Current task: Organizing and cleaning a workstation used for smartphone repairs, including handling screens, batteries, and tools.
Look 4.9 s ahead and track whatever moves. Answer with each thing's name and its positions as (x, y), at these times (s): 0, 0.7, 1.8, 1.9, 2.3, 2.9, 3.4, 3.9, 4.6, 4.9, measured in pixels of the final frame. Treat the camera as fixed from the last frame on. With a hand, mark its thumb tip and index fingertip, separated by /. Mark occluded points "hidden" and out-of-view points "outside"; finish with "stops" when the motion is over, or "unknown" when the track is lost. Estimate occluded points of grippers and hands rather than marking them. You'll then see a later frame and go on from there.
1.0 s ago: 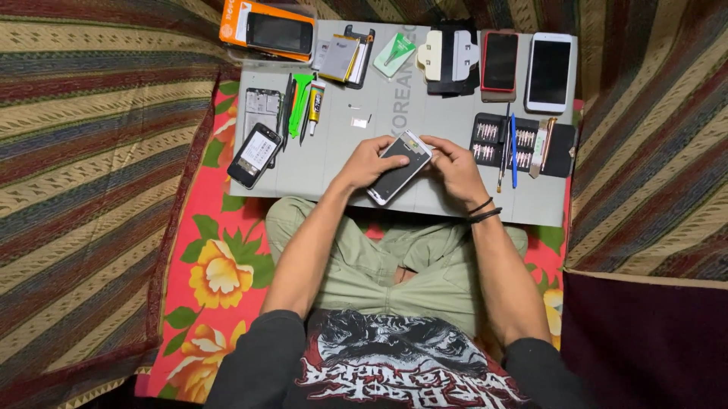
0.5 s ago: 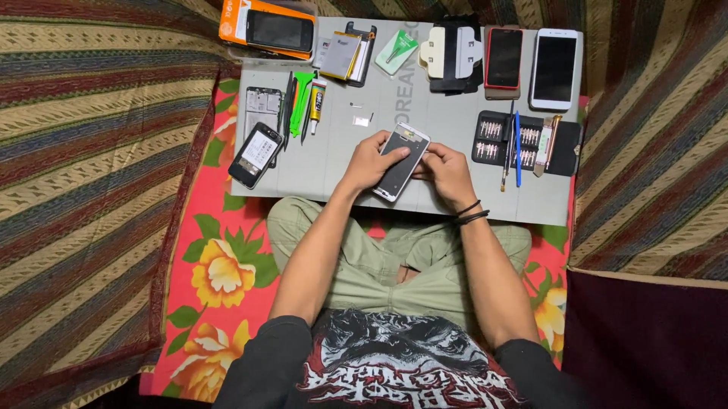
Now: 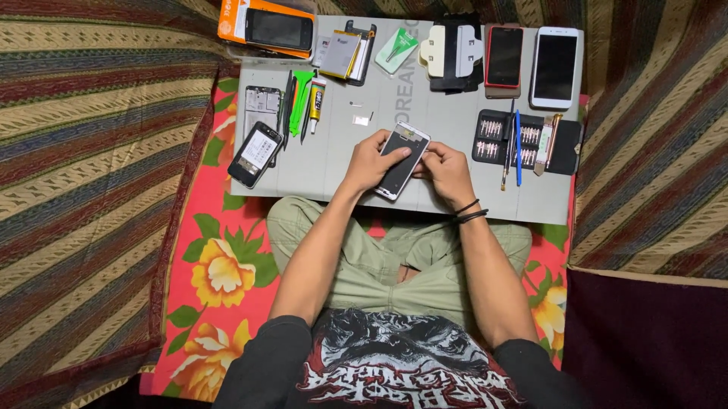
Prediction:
left hand: (408, 151)/(401, 144) (410, 153)/(402, 145) (410, 153)/(403, 149) (410, 152)/(403, 149) (408, 146)/(402, 143) (407, 142)/(399, 140) (408, 146)/(401, 142) (407, 140)/(401, 148) (404, 133)/(398, 141) (404, 134)/(397, 143)
right hand: (424, 155)/(417, 147) (425, 156)/(417, 149) (426, 162)/(420, 150) (426, 161)/(419, 149) (422, 159)/(416, 147) (419, 160)/(414, 147) (419, 164)/(414, 153) (417, 165)/(411, 153) (413, 165)/(409, 154) (413, 166)/(407, 159)

